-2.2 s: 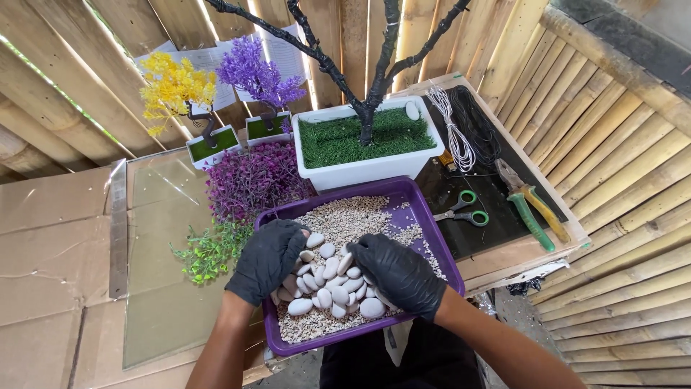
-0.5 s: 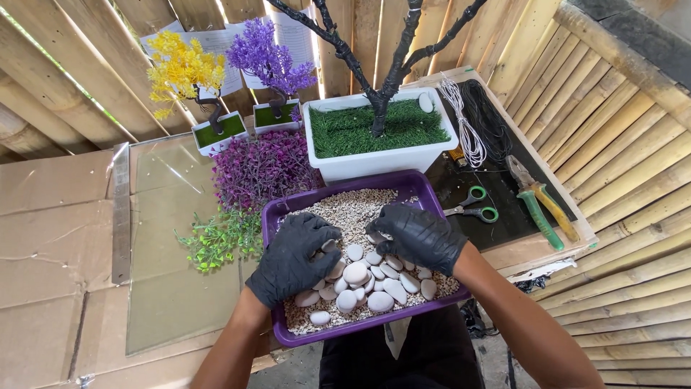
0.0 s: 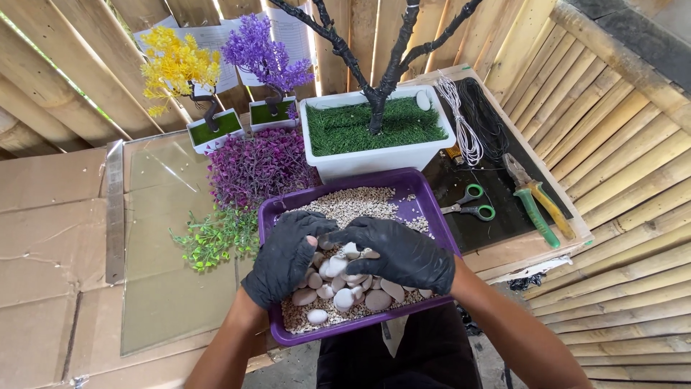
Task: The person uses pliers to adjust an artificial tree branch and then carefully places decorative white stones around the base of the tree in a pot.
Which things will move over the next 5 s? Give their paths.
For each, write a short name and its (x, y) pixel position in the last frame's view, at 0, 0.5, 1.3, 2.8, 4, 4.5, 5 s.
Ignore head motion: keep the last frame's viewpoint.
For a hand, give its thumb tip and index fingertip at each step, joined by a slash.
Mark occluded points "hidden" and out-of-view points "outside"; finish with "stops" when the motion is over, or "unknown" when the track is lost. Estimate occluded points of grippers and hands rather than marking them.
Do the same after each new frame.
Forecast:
left hand: (325, 245)/(339, 232) (347, 273)/(349, 266) (354, 267)/(361, 246) (341, 253)/(346, 255) (315, 236)/(319, 222) (317, 236)/(315, 223) (315, 231)/(312, 225)
right hand: (345, 265)/(339, 243) (359, 279)/(350, 274) (378, 297)/(359, 288) (401, 231)/(392, 221) (363, 249)/(363, 239) (320, 260)/(313, 242) (387, 213)/(385, 207)

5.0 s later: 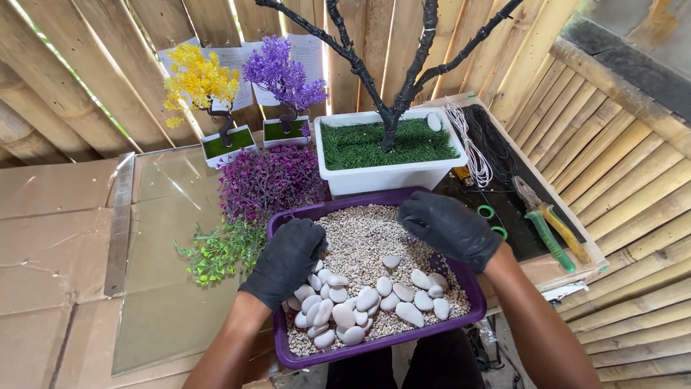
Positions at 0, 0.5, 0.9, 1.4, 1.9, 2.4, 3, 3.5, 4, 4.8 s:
left hand: (324, 247)/(321, 241) (314, 239)/(312, 222) (314, 234)/(312, 216) (285, 206)/(282, 202) (301, 217)/(297, 205) (299, 213)/(302, 211) (320, 236)/(313, 218) (333, 245)/(331, 227) (325, 253)/(324, 239) (297, 231)/(296, 221)
right hand: (400, 229)/(398, 224) (370, 236)/(367, 227) (328, 242)/(327, 234) (287, 263)/(284, 259) (288, 305)/(283, 294) (302, 312)/(287, 303) (318, 246)/(319, 227) (402, 228)/(402, 223) (320, 245)/(328, 233) (328, 262)/(332, 247)

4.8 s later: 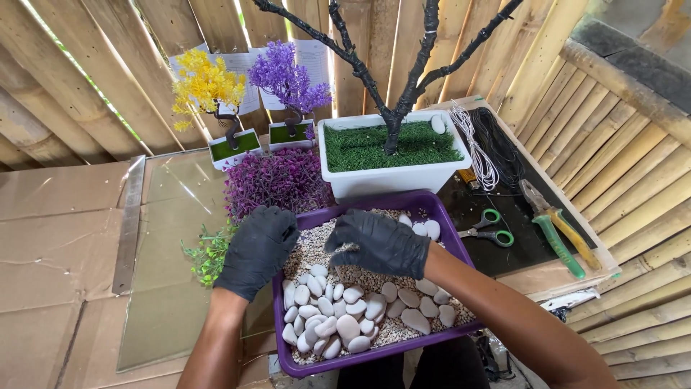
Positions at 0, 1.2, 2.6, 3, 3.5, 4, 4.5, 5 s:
left hand: (299, 233)/(298, 222) (350, 261)/(347, 249) (337, 247)/(328, 264) (345, 252)/(345, 248) (350, 249)/(351, 240) (307, 225)/(304, 228) (352, 273)/(356, 264) (349, 283)/(348, 264)
right hand: (328, 263)/(332, 249) (335, 251)/(344, 246) (346, 307)/(336, 301) (360, 286)/(353, 279) (353, 247)/(342, 237) (359, 307)/(344, 284) (372, 284)/(361, 259) (370, 281)/(364, 266)

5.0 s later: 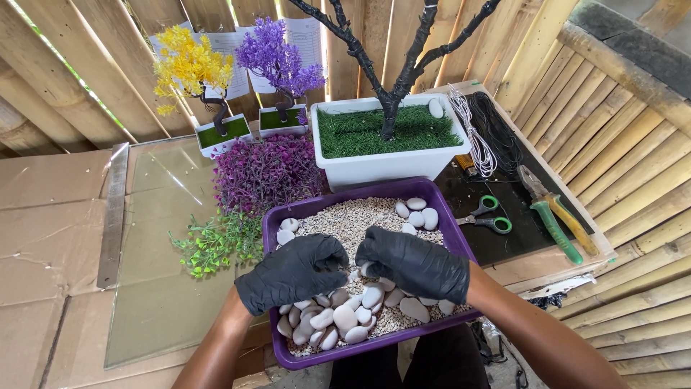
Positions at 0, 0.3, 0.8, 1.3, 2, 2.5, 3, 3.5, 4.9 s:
left hand: (345, 276)/(344, 255) (349, 262)/(351, 246) (301, 223)/(299, 210) (344, 252)/(340, 232) (320, 225)/(315, 215) (348, 286)/(346, 263) (345, 259)/(343, 245) (339, 271)/(343, 248) (335, 239)/(336, 225)
right hand: (366, 273)/(360, 257) (351, 249)/(350, 243) (362, 252)/(363, 242) (351, 262)/(346, 231) (383, 259)/(383, 238) (376, 245)/(369, 229) (351, 258)/(353, 252) (404, 255)/(406, 247) (394, 254)/(396, 247)

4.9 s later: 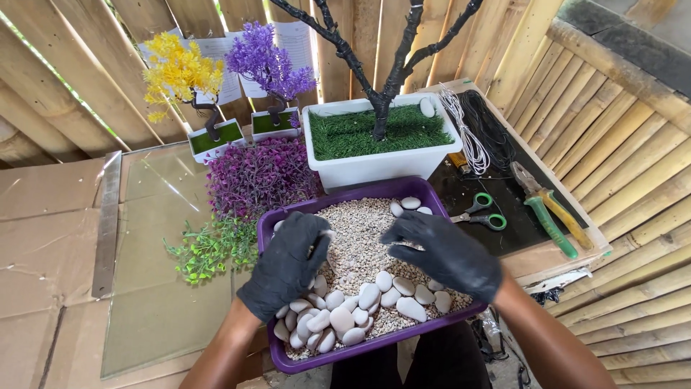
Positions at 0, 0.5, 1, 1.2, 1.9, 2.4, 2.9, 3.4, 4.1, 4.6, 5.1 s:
flat white pebble: (327, 233) (308, 227) stops
flat oval white pebble: (443, 300) (443, 300) (443, 300) (443, 300) (443, 300) (443, 300) (443, 300) hidden hidden (425, 297) (422, 292)
left hand: (330, 241)/(330, 227) (309, 233)/(308, 220) (319, 230)/(302, 216) (353, 264)/(347, 238) (297, 237)/(294, 252) (297, 244)/(291, 232) (298, 237)/(291, 218) (358, 264)/(356, 238) (364, 297)/(366, 269) (369, 305)/(368, 274) (362, 300)/(351, 295)
right hand: (389, 254)/(391, 247) (432, 278)/(434, 263) (426, 261)/(423, 251) (387, 259)/(383, 254) (427, 284)/(422, 268) (431, 288)/(433, 281) (400, 263)/(398, 245) (355, 256)/(355, 244) (414, 287)/(412, 268) (416, 305)/(418, 286) (433, 285)/(424, 281)

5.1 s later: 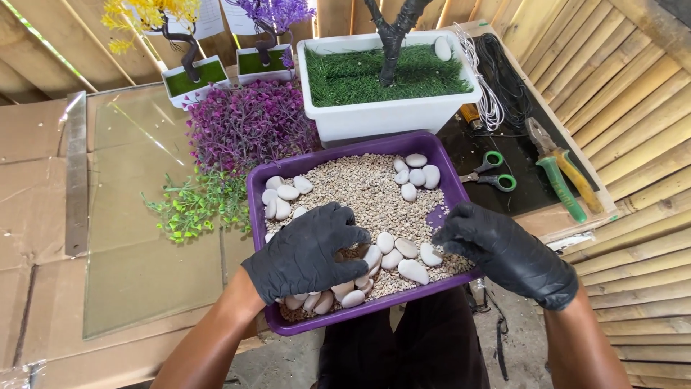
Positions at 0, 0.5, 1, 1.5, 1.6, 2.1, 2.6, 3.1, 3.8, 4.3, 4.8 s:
flat oval white pebble: (430, 255) hidden hidden hidden hidden (429, 255) (396, 242) (361, 230) hidden hidden hidden
thin white pebble: hidden (391, 229) (367, 232) (344, 214) hidden hidden hidden hidden hidden hidden hidden
left hand: (366, 262)/(354, 257) (365, 251)/(368, 217) (363, 241)/(364, 221) (342, 220)/(330, 218) (316, 207)/(301, 210) (294, 186)/(278, 164) (370, 253)/(371, 221) (366, 244)/(369, 221) (278, 185)/(268, 176) (330, 196)/(327, 178) (362, 240)/(365, 213)
right hand: (442, 248)/(433, 244) (384, 236)/(379, 225) (367, 237)/(364, 219) (378, 230)/(374, 214) (395, 238)/(394, 221) (419, 262)/(429, 253) (425, 241)/(419, 232) (368, 235)/(369, 224) (407, 268)/(405, 249) (419, 245)/(411, 237) (368, 238)/(360, 224)

